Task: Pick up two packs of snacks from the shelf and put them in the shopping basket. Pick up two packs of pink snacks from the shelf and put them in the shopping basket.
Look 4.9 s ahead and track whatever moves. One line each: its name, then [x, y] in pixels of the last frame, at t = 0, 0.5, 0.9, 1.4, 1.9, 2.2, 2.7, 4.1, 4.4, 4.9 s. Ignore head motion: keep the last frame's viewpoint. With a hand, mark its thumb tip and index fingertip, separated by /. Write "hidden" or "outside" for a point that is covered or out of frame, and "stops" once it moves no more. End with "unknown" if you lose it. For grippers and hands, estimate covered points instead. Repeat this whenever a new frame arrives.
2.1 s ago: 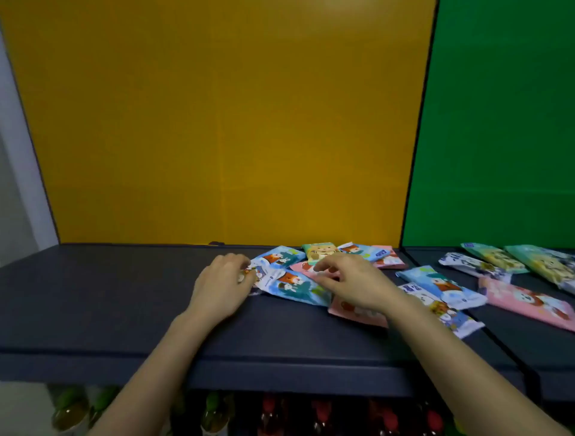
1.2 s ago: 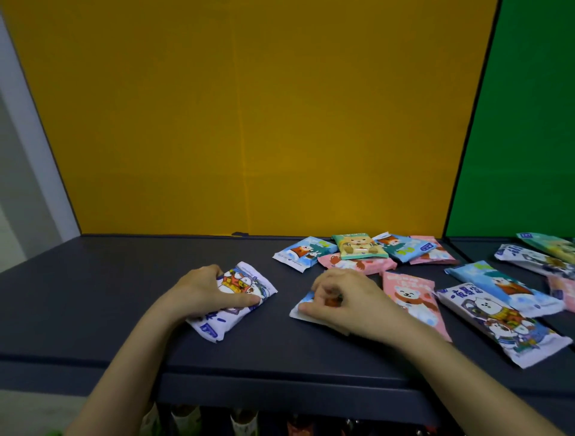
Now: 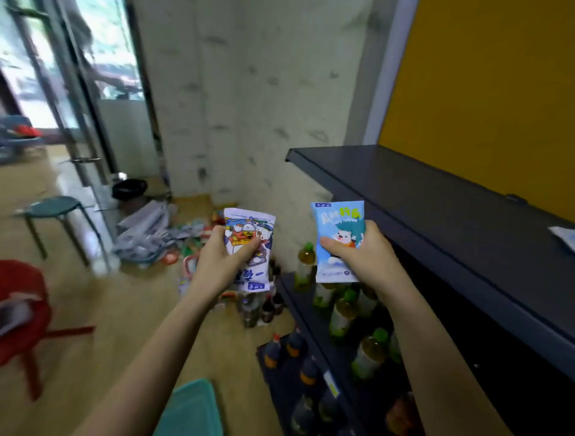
white and purple snack pack: [249, 249] [43, 319] [75, 385] outside outside outside [101, 420] stops
light blue snack pack: [340, 241] [126, 298] [130, 366] [154, 425] [159, 431] [155, 432] [119, 407] stops
left hand: [263, 236]/[245, 236] [59, 313]/[46, 312] [83, 380]/[73, 381] [131, 433]/[123, 435] outside outside/[127, 435] [96, 334]/[101, 332] outside outside outside
right hand: [322, 238]/[341, 229] [120, 306]/[136, 291] [126, 372]/[135, 358] [149, 428]/[160, 415] [157, 434]/[169, 413] [156, 429]/[164, 415] [153, 332]/[153, 326] outside outside outside

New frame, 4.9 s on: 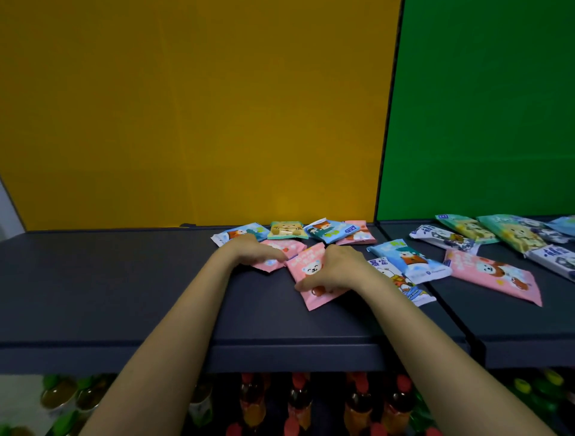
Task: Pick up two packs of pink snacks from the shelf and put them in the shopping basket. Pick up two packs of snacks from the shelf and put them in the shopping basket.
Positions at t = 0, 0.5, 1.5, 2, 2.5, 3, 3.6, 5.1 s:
pink snack pack: [279, 253] [158, 274] hidden outside outside outside stops
pink snack pack: [316, 275] [270, 264] hidden outside outside outside stops
white and purple snack pack: [402, 281] [402, 281] hidden hidden hidden hidden hidden [367, 284]
left hand: [287, 256]/[263, 253] [173, 273]/[168, 266] unknown
right hand: [297, 282]/[324, 278] [251, 254]/[273, 247] unknown

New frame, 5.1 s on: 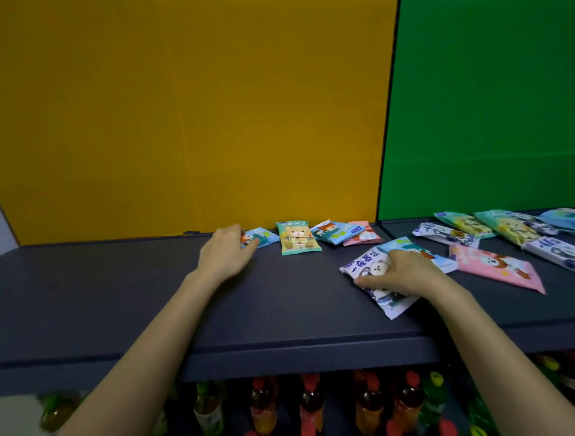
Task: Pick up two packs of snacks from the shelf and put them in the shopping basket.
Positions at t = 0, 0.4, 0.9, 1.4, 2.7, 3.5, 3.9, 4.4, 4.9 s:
light blue snack pack: [258, 237] [253, 239] [132, 282] hidden outside hidden hidden hidden hidden
white and purple snack pack: [381, 280] [364, 275] [260, 290] hidden outside outside stops
left hand: [255, 236]/[242, 235] [260, 243]/[234, 242] [158, 288]/[140, 275] unknown
right hand: [352, 277]/[389, 275] [345, 259]/[360, 258] [252, 268]/[256, 259] unknown

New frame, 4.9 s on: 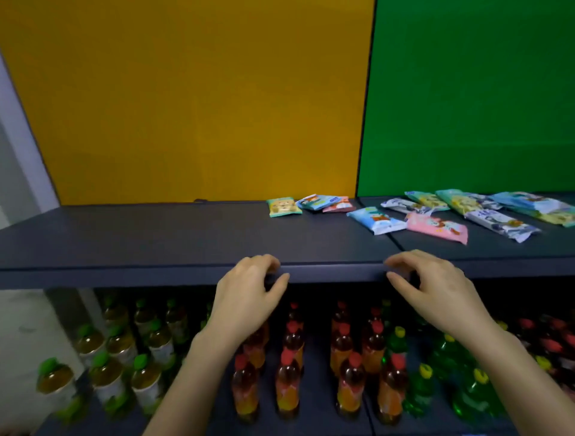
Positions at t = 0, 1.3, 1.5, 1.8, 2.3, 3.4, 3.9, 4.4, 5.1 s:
green and yellow bear snack pack: [284, 207] [278, 202] [233, 207] [55, 312] hidden outside outside outside outside
light blue snack pack: [377, 220] [367, 205] [320, 204] [175, 263] outside outside outside outside outside
left hand: [288, 267]/[281, 258] [289, 211]/[270, 204] [245, 214]/[228, 206] [83, 312]/[58, 306] unknown
right hand: [387, 274]/[382, 265] [354, 203]/[364, 202] [311, 201]/[317, 197] [165, 258]/[175, 251] outside outside outside outside [151, 372]/[156, 347]

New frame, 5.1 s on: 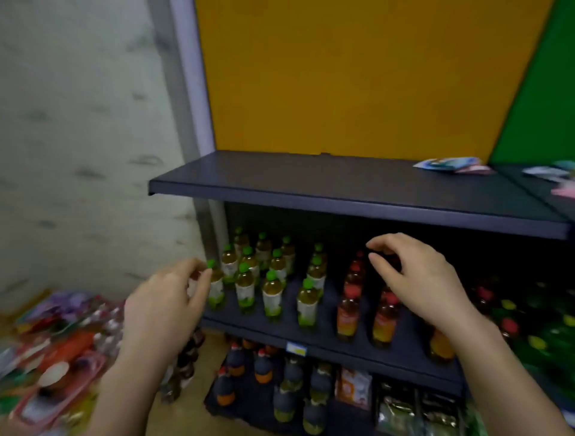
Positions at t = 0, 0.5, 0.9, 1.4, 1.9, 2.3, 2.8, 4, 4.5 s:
light blue snack pack: [447, 164] [447, 164] [447, 164] [451, 165] [410, 166] [347, 162] [89, 365] outside outside
pink snack pack: [474, 168] [474, 168] [474, 168] [473, 165] [456, 167] [394, 149] [174, 288] outside outside
left hand: [213, 267]/[209, 269] [428, 211]/[418, 215] [454, 147]/[444, 153] [457, 157]/[456, 153] [426, 166]/[402, 170] [354, 161]/[347, 164] [99, 359]/[101, 361] outside outside
right hand: [368, 251]/[362, 239] outside/[574, 234] [548, 159]/[539, 157] [485, 160]/[488, 164] [446, 168]/[458, 167] [389, 150]/[387, 152] [167, 298]/[167, 282] outside outside

